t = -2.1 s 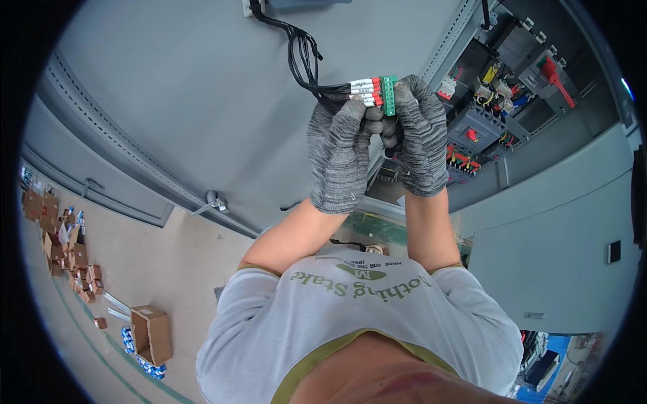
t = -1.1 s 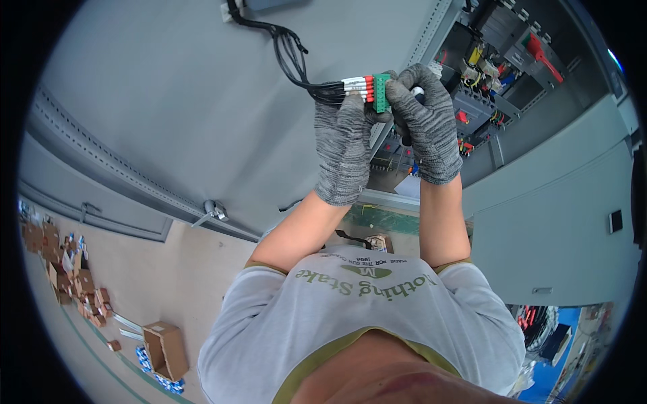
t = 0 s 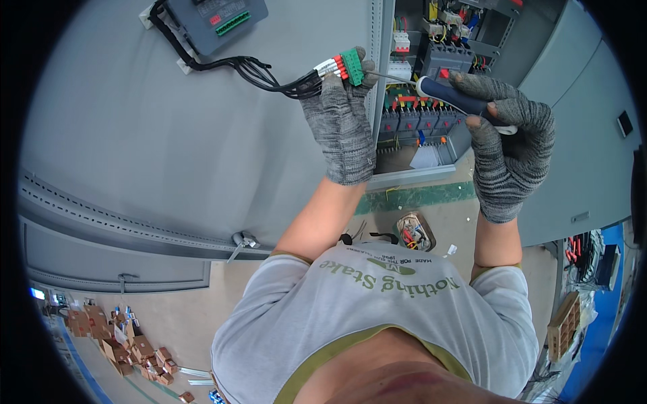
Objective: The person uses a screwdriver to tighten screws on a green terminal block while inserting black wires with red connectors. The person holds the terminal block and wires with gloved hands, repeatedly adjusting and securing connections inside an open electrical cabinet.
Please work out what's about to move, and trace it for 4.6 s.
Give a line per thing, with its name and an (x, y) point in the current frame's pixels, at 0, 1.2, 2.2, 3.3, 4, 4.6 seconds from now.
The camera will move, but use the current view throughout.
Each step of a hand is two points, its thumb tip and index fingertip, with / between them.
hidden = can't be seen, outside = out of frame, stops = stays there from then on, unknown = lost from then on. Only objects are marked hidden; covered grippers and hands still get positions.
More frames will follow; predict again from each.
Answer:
blue and white screwdriver: (441, 92) (417, 82) (423, 83) (415, 88) (417, 85) (420, 91)
left hand: (329, 72)/(341, 55) (337, 65)/(340, 51) stops
right hand: (462, 118)/(494, 109) (439, 113)/(426, 93) (444, 101)/(436, 56) (432, 111)/(404, 78) (432, 105)/(396, 74) (414, 96)/(393, 62)

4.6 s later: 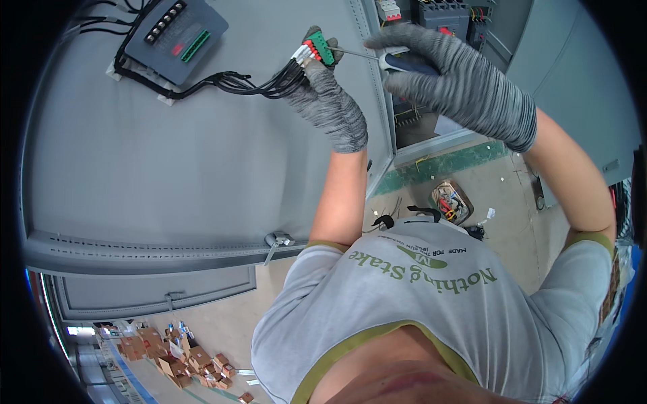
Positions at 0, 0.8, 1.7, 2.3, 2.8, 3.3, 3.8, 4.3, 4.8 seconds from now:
green terminal block with black wires: (320, 48) (318, 50) (323, 53) (302, 44) (303, 42) (286, 28) (235, 55) (222, 65) (224, 67)
blue and white screwdriver: (399, 64) (383, 64) (438, 42) (324, 26) (326, 24) (325, 8) (266, 18) (249, 27) (250, 28)
left hand: (307, 58)/(309, 42) (314, 56)/(309, 42) (309, 65)/(310, 47) (291, 74)/(297, 62) (288, 78)/(293, 66) (303, 113)/(276, 105) (258, 100)/(238, 93) (241, 107)/(215, 101) (244, 101)/(215, 96)
right hand: (394, 71)/(362, 41) (383, 69)/(360, 49) (418, 68)/(409, 33) (303, 39)/(300, 45) (299, 37)/(297, 44) (298, 22)/(297, 25) (244, 38)/(245, 42) (225, 48)/(236, 51) (228, 50)/(238, 52)

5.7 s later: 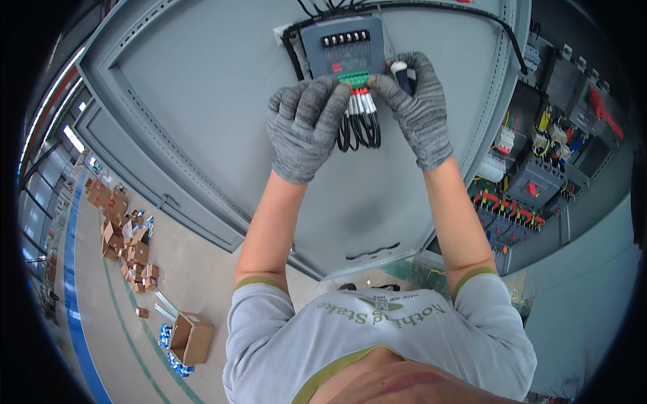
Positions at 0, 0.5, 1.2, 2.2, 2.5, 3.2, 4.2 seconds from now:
green terminal block with black wires: (357, 83) (352, 86) (354, 80) (382, 93) (383, 86) (393, 80) (389, 81)
blue and white screwdriver: (400, 74) (394, 77) (398, 75) (421, 107) (411, 106) (423, 78) (423, 67)
gray cabinet door with mounted module: (318, 162) (318, 162) (318, 162) (290, 104) (295, 102) (306, 102) (304, 105)
left hand: (332, 104)/(348, 86) (332, 100)/(329, 86) (248, 107)/(236, 93) (260, 81)/(277, 75) (313, 63)/(326, 59) (355, 55)/(362, 51) (360, 53)/(365, 48)
right hand: (369, 80)/(390, 66) (367, 83)/(382, 67) (368, 74)/(382, 72) (376, 96)/(404, 90) (371, 102)/(402, 84) (382, 91)/(415, 81) (377, 88)/(416, 84)

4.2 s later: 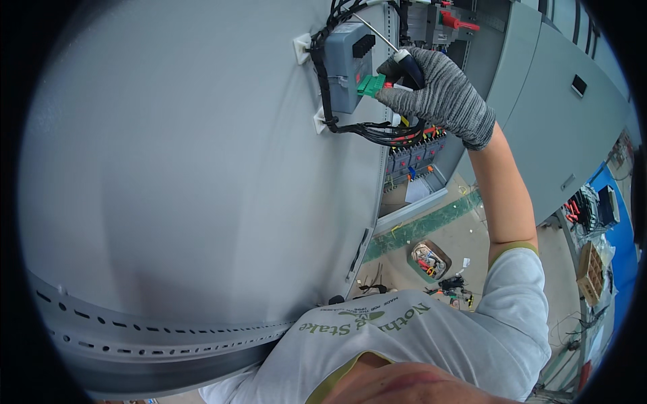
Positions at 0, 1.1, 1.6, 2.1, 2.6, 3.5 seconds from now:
green terminal block with black wires: (372, 86) (362, 88) (338, 85) (318, 98) (341, 93) (348, 90)
blue and white screwdriver: (406, 62) (399, 60) (401, 126) (363, 111) (403, 117) (399, 112)
gray cabinet door with mounted module: (238, 172) (234, 166) (245, 186) (381, 175) stops
left hand: (279, 79)/(274, 73) (240, 95)/(236, 87) (115, 341)/(93, 331) (333, 161)/(345, 137) (335, 132)/(349, 114) (328, 130)/(344, 96)
right hand: (376, 95)/(389, 80) (379, 77)/(379, 71) (377, 139)/(380, 114) (340, 122)/(340, 109) (373, 137)/(377, 100) (374, 118)/(379, 102)

